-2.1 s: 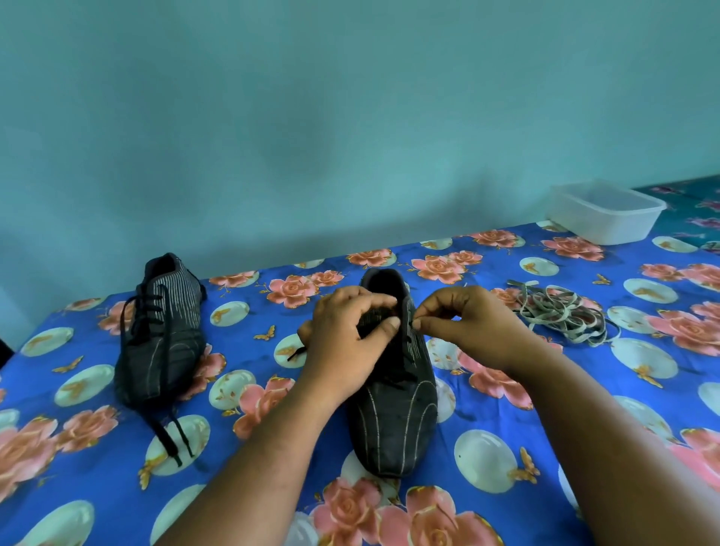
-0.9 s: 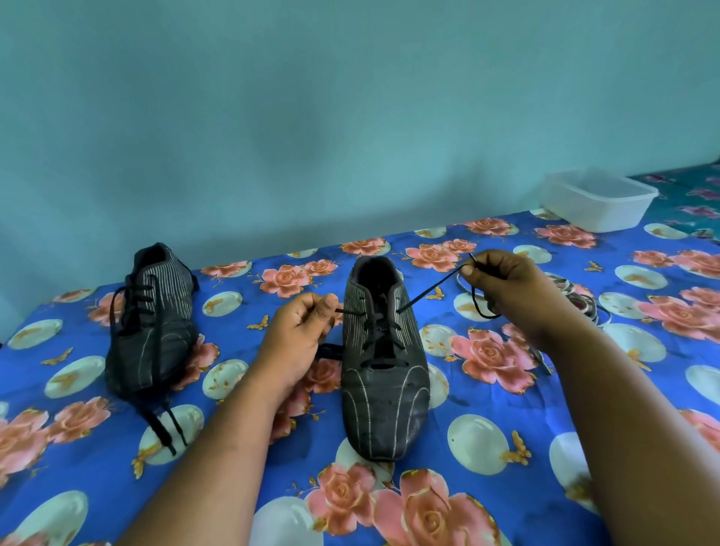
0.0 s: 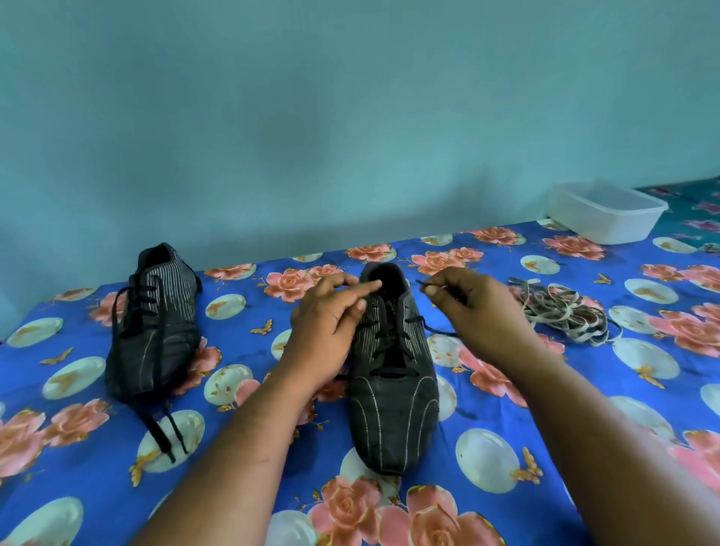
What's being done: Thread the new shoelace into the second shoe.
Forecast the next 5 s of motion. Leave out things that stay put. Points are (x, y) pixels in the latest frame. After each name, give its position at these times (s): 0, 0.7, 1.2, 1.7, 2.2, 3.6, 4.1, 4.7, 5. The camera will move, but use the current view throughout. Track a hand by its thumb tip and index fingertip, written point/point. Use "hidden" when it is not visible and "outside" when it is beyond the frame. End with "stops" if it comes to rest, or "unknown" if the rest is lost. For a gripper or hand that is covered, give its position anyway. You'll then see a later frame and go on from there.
left hand: (361, 300)/(375, 282) (364, 308)/(372, 291) (363, 311)/(366, 298) (308, 289)/(317, 289) (366, 307)/(363, 303) (351, 304)/(355, 305) (361, 294)/(367, 321) (366, 310)/(365, 310) (369, 308)/(366, 311)
right hand: (429, 289)/(426, 294) (386, 311)/(378, 311) (382, 312)/(374, 311) (414, 296)/(399, 294) (409, 302)/(399, 295) (409, 295)/(397, 294) (394, 311)/(388, 307) (389, 315)/(389, 313) (390, 314)/(391, 312)

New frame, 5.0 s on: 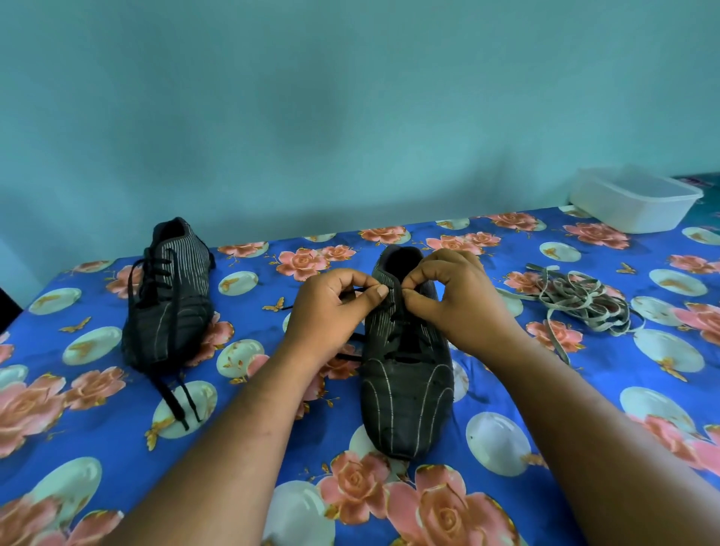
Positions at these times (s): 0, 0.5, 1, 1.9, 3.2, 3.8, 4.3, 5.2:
black shoelace: (395, 317) (395, 316) (398, 313) (405, 318) (413, 306) (416, 307) (418, 310) (416, 320)
left hand: (382, 288)/(379, 291) (379, 289)/(374, 295) (341, 291)/(341, 279) (371, 264)/(395, 270) (394, 294)/(390, 273) (400, 280)/(405, 281) (409, 279)/(415, 271) (410, 280)/(416, 284)
right hand: (403, 295)/(404, 293) (399, 297)/(399, 292) (437, 269)/(423, 270) (401, 292)/(398, 289) (479, 246)/(487, 244) (421, 266)/(422, 268) (424, 273)/(421, 273) (437, 282)/(423, 279)

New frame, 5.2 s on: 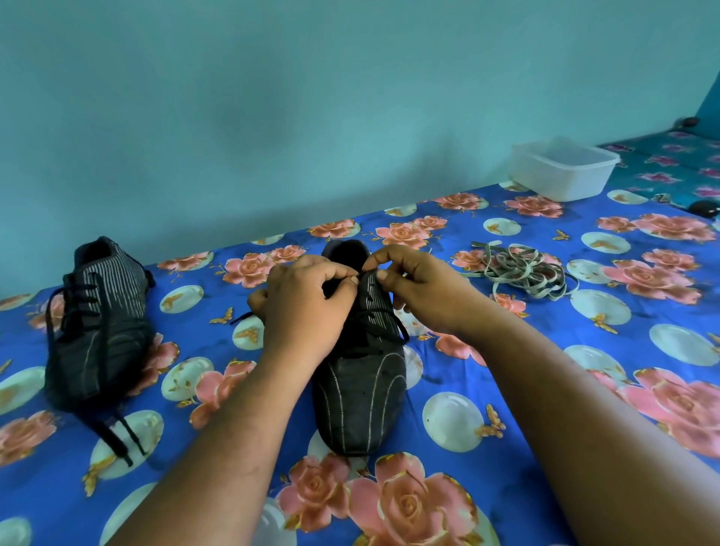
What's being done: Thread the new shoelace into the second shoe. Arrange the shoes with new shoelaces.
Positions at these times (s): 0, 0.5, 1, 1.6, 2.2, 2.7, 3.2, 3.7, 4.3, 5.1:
black shoe with white stripes: (359, 355) (358, 354) (356, 353) (349, 343) stops
black shoelace: (366, 312) (369, 313) (373, 313) (360, 305) (357, 302) (358, 298) (353, 301) (369, 363) (348, 332) (348, 332)
left hand: (351, 273)/(359, 277) (356, 280)/(363, 279) (363, 271)/(357, 252) (325, 294)/(317, 308) (290, 282)/(285, 302) (286, 274)/(287, 295) (292, 332)/(292, 359) outside/(374, 518) (110, 450)/(115, 448) (80, 386)/(79, 364)
right hand: (381, 271)/(367, 270) (380, 274)/(367, 267) (379, 285)/(382, 288) (413, 247)/(425, 242) (438, 238)/(437, 252) (447, 232)/(452, 251) (421, 296)/(441, 332) (391, 512)/(407, 542) (153, 462)/(185, 479) (101, 371)/(101, 356)

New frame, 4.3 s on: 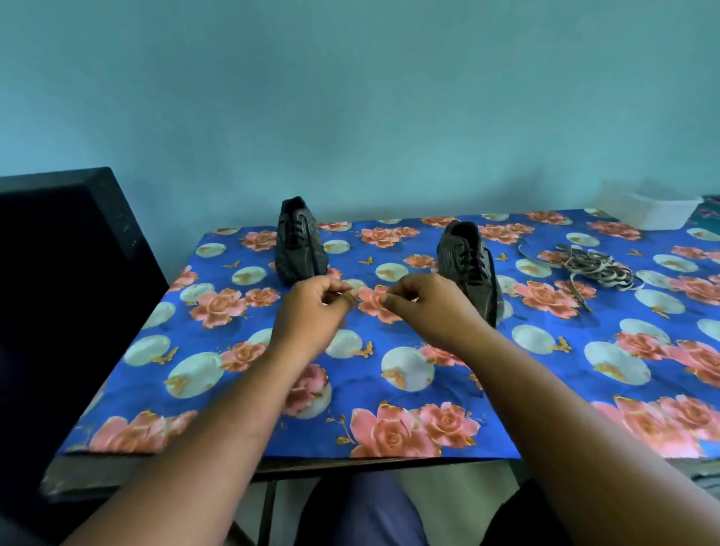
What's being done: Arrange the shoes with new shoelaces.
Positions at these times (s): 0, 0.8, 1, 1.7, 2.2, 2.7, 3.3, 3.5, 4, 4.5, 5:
black shoe with white stripes: (299, 242) (302, 247) (330, 252) (406, 279) (414, 273) (417, 270) stops
black shoelace: (297, 239) (297, 239) (297, 239) (297, 239) (297, 239) (297, 239) (424, 300) (429, 303) (433, 305) (434, 287) (409, 227)
left hand: (355, 290)/(354, 292) (307, 272)/(306, 261) (333, 280)/(330, 268) (422, 311)/(411, 297) (431, 311)/(411, 290) (447, 303)/(397, 277) (423, 361)/(433, 343) (425, 352)/(421, 341) (412, 333)/(419, 341) (425, 263)/(446, 274) (394, 221)/(383, 229)
right hand: (382, 296)/(392, 311) (316, 268)/(313, 261) (343, 277)/(340, 270) (461, 299)/(476, 281) (455, 316)/(483, 269) (465, 308)/(481, 266) (425, 325)/(457, 349) (434, 331)/(454, 351) (442, 327)/(458, 347) (450, 306)/(470, 312) (428, 194)/(436, 205)

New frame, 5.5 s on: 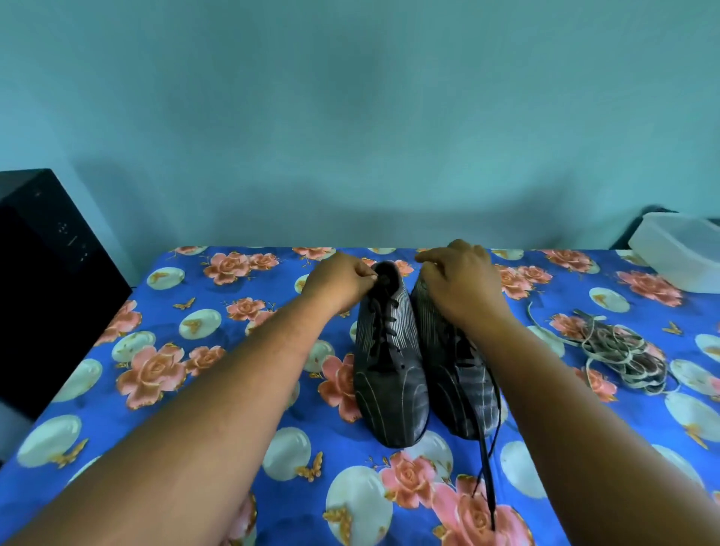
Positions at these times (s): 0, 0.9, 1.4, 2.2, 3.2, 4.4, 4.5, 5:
black shoelace: (475, 377) (475, 377) (486, 390) (507, 363) (455, 313) stops
bundle of grey shoelaces: (624, 352) (624, 352) (624, 352) (624, 352) (624, 352) (589, 353) (592, 352) (647, 345)
left hand: (371, 279)/(375, 288) (466, 425)/(475, 433) (460, 429)/(473, 436) (476, 337)/(477, 344) (443, 304)/(449, 297) (557, 376)/(545, 320) (560, 375)/(548, 317) (553, 400)/(532, 345)
right hand: (431, 265)/(418, 261) (470, 442)/(506, 416) (502, 428)/(506, 434) (547, 381)/(552, 401) (490, 305)/(479, 299) (599, 357)/(579, 340) (610, 355)/(586, 343) (658, 347)/(647, 342)

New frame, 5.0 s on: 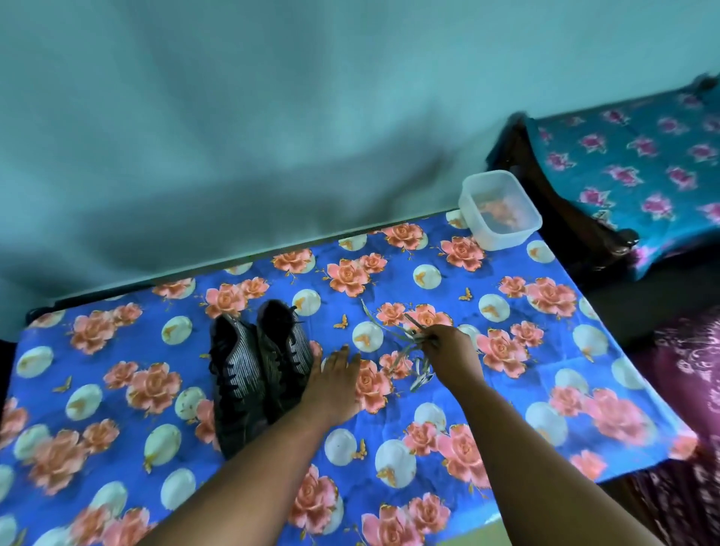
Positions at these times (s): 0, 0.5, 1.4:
bundle of grey shoelaces: (421, 343) (417, 359) (515, 197)
left hand: (362, 394)/(355, 349) (355, 416)/(357, 368) (426, 366)/(403, 324)
right hand: (425, 346)/(420, 341) (419, 360)/(417, 354) (523, 193)/(520, 190)

